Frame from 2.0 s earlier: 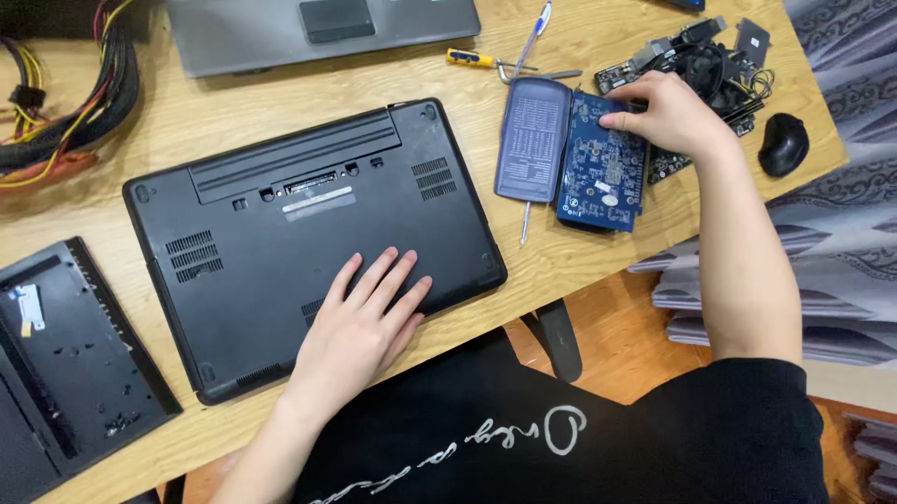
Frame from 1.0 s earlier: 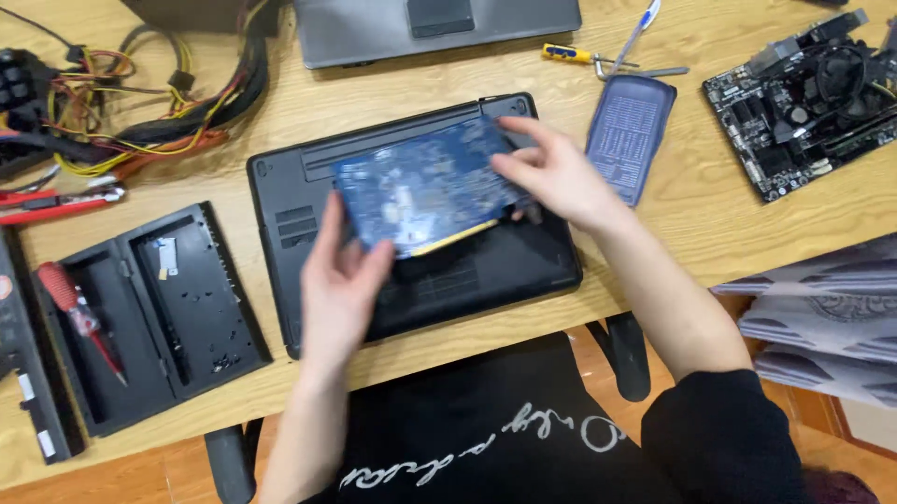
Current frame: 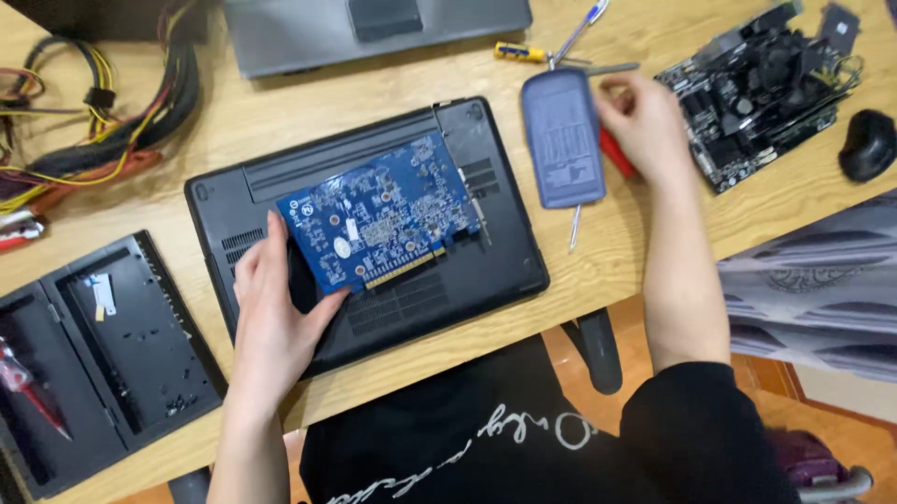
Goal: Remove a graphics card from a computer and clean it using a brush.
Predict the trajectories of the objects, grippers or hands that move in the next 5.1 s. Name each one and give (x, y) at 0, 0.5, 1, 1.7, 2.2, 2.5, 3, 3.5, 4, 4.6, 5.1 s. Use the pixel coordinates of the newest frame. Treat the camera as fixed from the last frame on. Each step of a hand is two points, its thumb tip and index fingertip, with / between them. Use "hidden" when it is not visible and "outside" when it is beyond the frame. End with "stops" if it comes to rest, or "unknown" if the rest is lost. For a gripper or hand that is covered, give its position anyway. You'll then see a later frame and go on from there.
blue graphics card: (381, 214) (338, 221) (338, 221) (338, 221) (338, 221) (346, 226) (332, 223) (328, 225) (324, 224) (330, 225) (318, 236)
red-handled screwdriver: (21, 381) (21, 381) outside (410, 284) (483, 272) (514, 152) (346, 160) (328, 165) (291, 170) (281, 165) (301, 161)
red utility knife: (615, 151) hidden hidden (572, 137) stops
left hand: (344, 295)/(268, 213) (266, 284)/(213, 238) outside (344, 350)/(331, 315) (385, 334)/(363, 312) (321, 293)/(205, 207) (334, 291)/(229, 197) (337, 292)/(232, 198) (327, 287)/(230, 196) (276, 229)/(252, 176) (310, 213)/(276, 213)

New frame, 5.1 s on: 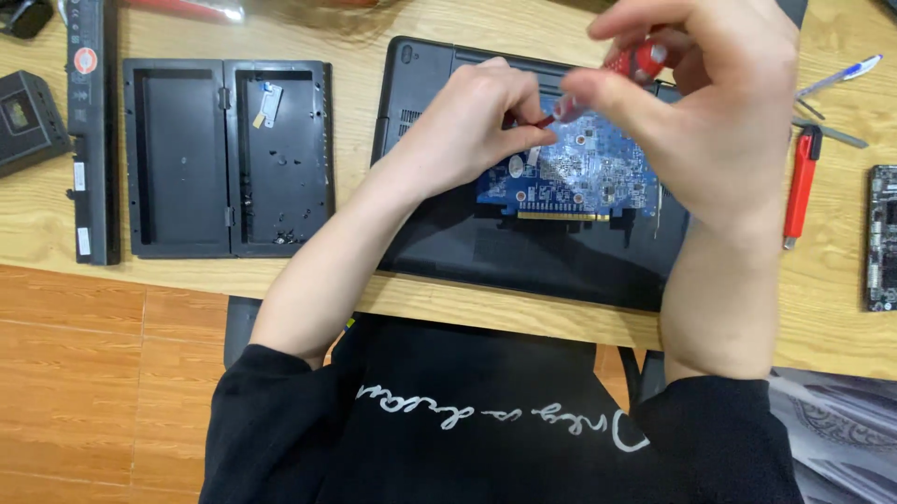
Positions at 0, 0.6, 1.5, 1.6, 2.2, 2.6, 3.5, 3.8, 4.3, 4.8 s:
red-handled screwdriver: (600, 87) (584, 74) (548, 70) (559, 66) (574, 91) (593, 74) (571, 67) (572, 63) (692, 79) (784, 91)
left hand: (550, 142)/(521, 127) (554, 140)/(525, 120) (545, 143)/(514, 115) (531, 152)/(526, 115) (525, 147)/(529, 126) (560, 125)/(543, 99) (554, 138)/(540, 111) (520, 155)/(524, 134) (215, 119)/(205, 110) (442, 112)/(440, 80)
right hand: (575, 98)/(610, 31) (581, 82)/(616, 15) (548, 101)/(583, 9) (563, 101)/(593, 9) (547, 109)/(577, 49) (566, 97)/(603, 33) (565, 83)/(593, 16) (578, 75)/(605, 29) unknown

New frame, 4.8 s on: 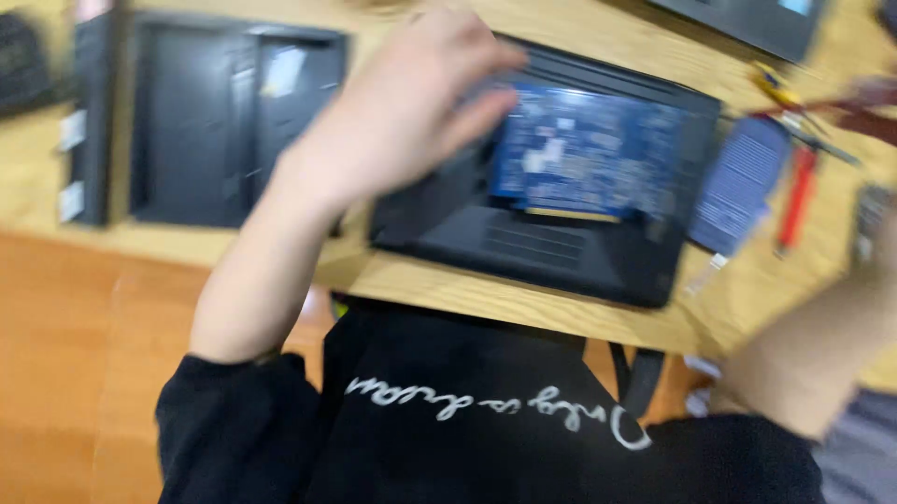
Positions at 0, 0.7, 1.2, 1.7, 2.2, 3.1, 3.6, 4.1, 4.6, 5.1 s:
blue graphics card: (589, 151) (629, 168) (623, 165) (623, 167) (623, 167) (621, 163) (618, 159) (620, 160) (620, 154) (621, 152)
red-handled screwdriver: (841, 106) (775, 116) (756, 108) (761, 120) (767, 114) (768, 108) (771, 102) (771, 101) (765, 102) (761, 76)
left hand: (500, 92)/(501, 58) (620, 173)/(650, 119) (619, 173)/(648, 119) (620, 175)/(650, 119) (619, 176)/(649, 134) (604, 180)/(638, 67) (581, 169)/(596, 69) (583, 169)/(601, 63) (585, 166)/(596, 64) (584, 164)/(611, 72)
right hand: outside/(883, 98) (768, 127)/(868, 88) (766, 136)/(849, 84) (746, 138)/(858, 93) (773, 134)/(864, 97) (784, 132)/(885, 77) (765, 129)/(858, 83) (758, 111)/(867, 60) (735, 95)/(854, 64) (737, 90)/(815, 9)

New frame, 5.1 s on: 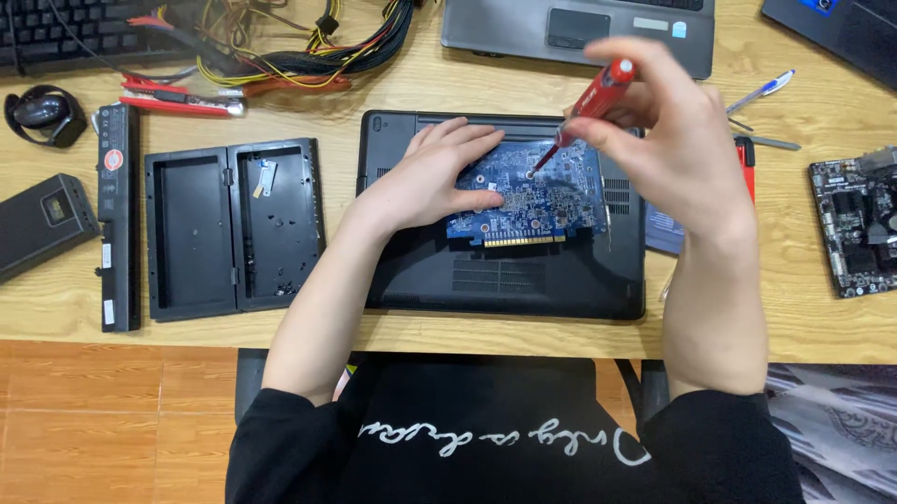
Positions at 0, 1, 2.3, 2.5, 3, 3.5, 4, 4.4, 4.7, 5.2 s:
red-handled screwdriver: (583, 115) (569, 112) (557, 123) (564, 121) (562, 125) (550, 141) (547, 132) (547, 129) (582, 122) (717, 97)
left hand: (500, 207)/(502, 133) (539, 172)/(535, 158) (531, 173)/(518, 161) (534, 177)/(533, 156) (535, 177)/(527, 159) (533, 179)/(524, 160) (529, 182)/(520, 164) (527, 180)/(522, 167) (528, 180)/(527, 165) (504, 162)/(480, 161)
right hand: (573, 128)/(594, 65) (553, 141)/(568, 74) (533, 161)/(557, 119) (543, 161)/(558, 121) (537, 161)/(568, 106) (541, 168)/(574, 81) (536, 171)/(569, 87) (534, 164)/(553, 130) (548, 161)/(552, 142) (630, 139)/(646, 117)

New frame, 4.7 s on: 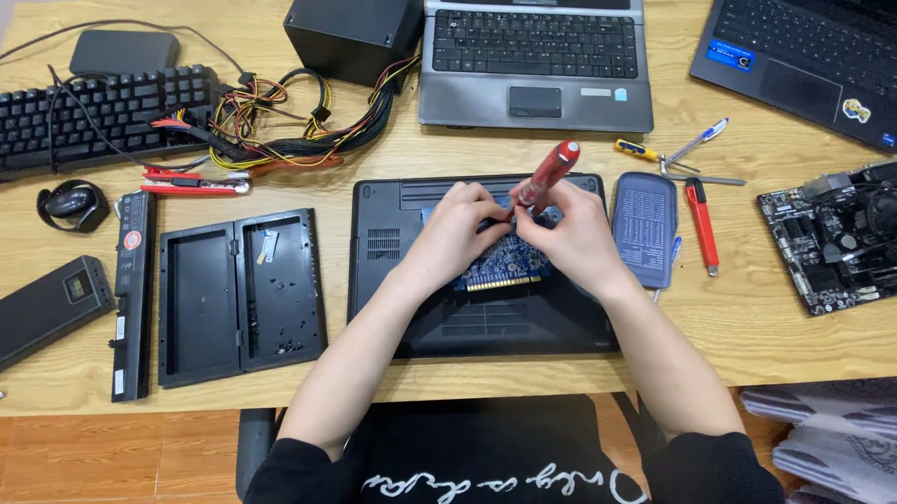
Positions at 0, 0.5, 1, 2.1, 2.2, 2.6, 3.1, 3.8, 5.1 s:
red-handled screwdriver: (541, 179) (649, 152) (633, 183) (529, 239) (528, 240) (513, 247) (492, 253) (485, 269) (512, 274)
left hand: (506, 231)/(503, 218) (480, 216)/(459, 217) (201, 268)/(197, 266) (472, 300)/(474, 241) (472, 301)/(474, 241) (474, 302)/(475, 241) (463, 273)/(476, 200) (512, 299)/(478, 251) (485, 294)/(512, 245)
right hand: (517, 213)/(519, 198) (586, 190)/(595, 172) (641, 182)/(634, 182) (497, 266)/(490, 261) (497, 267)/(490, 262) (489, 275)/(485, 262) (494, 283)/(491, 268) (485, 294)/(478, 276) (482, 290)/(475, 272)

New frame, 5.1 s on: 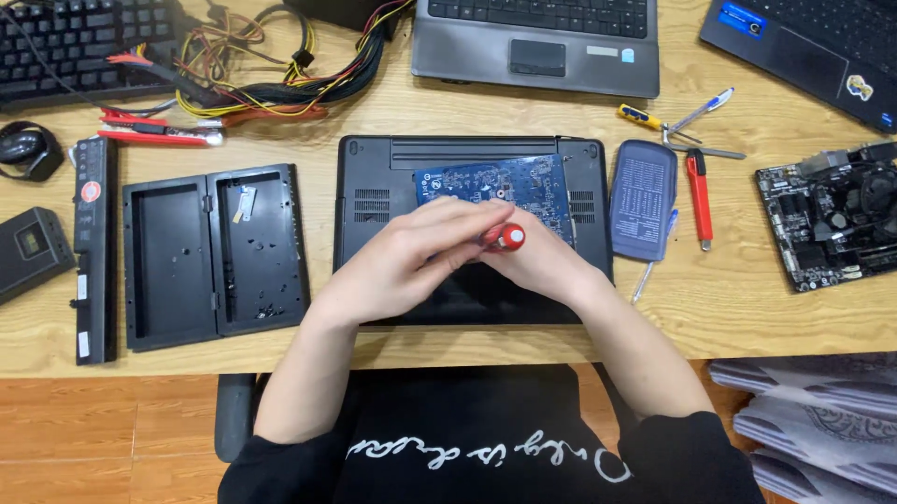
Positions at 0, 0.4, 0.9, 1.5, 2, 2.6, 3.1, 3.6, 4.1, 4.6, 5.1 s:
red-handled screwdriver: (502, 238) (477, 225) (476, 235) (470, 235) (486, 230) (442, 231) (460, 214) (465, 219) (446, 231) (483, 228) (494, 229)
left hand: (476, 257)/(507, 205) (484, 249)/(466, 218) (479, 259)/(476, 233) (481, 263)/(468, 226) (468, 255)/(484, 206) (477, 261)/(471, 211) (475, 251)/(470, 212) (479, 249)/(457, 209) (482, 251)/(451, 211) (442, 247)/(448, 213) (449, 261)/(454, 243)

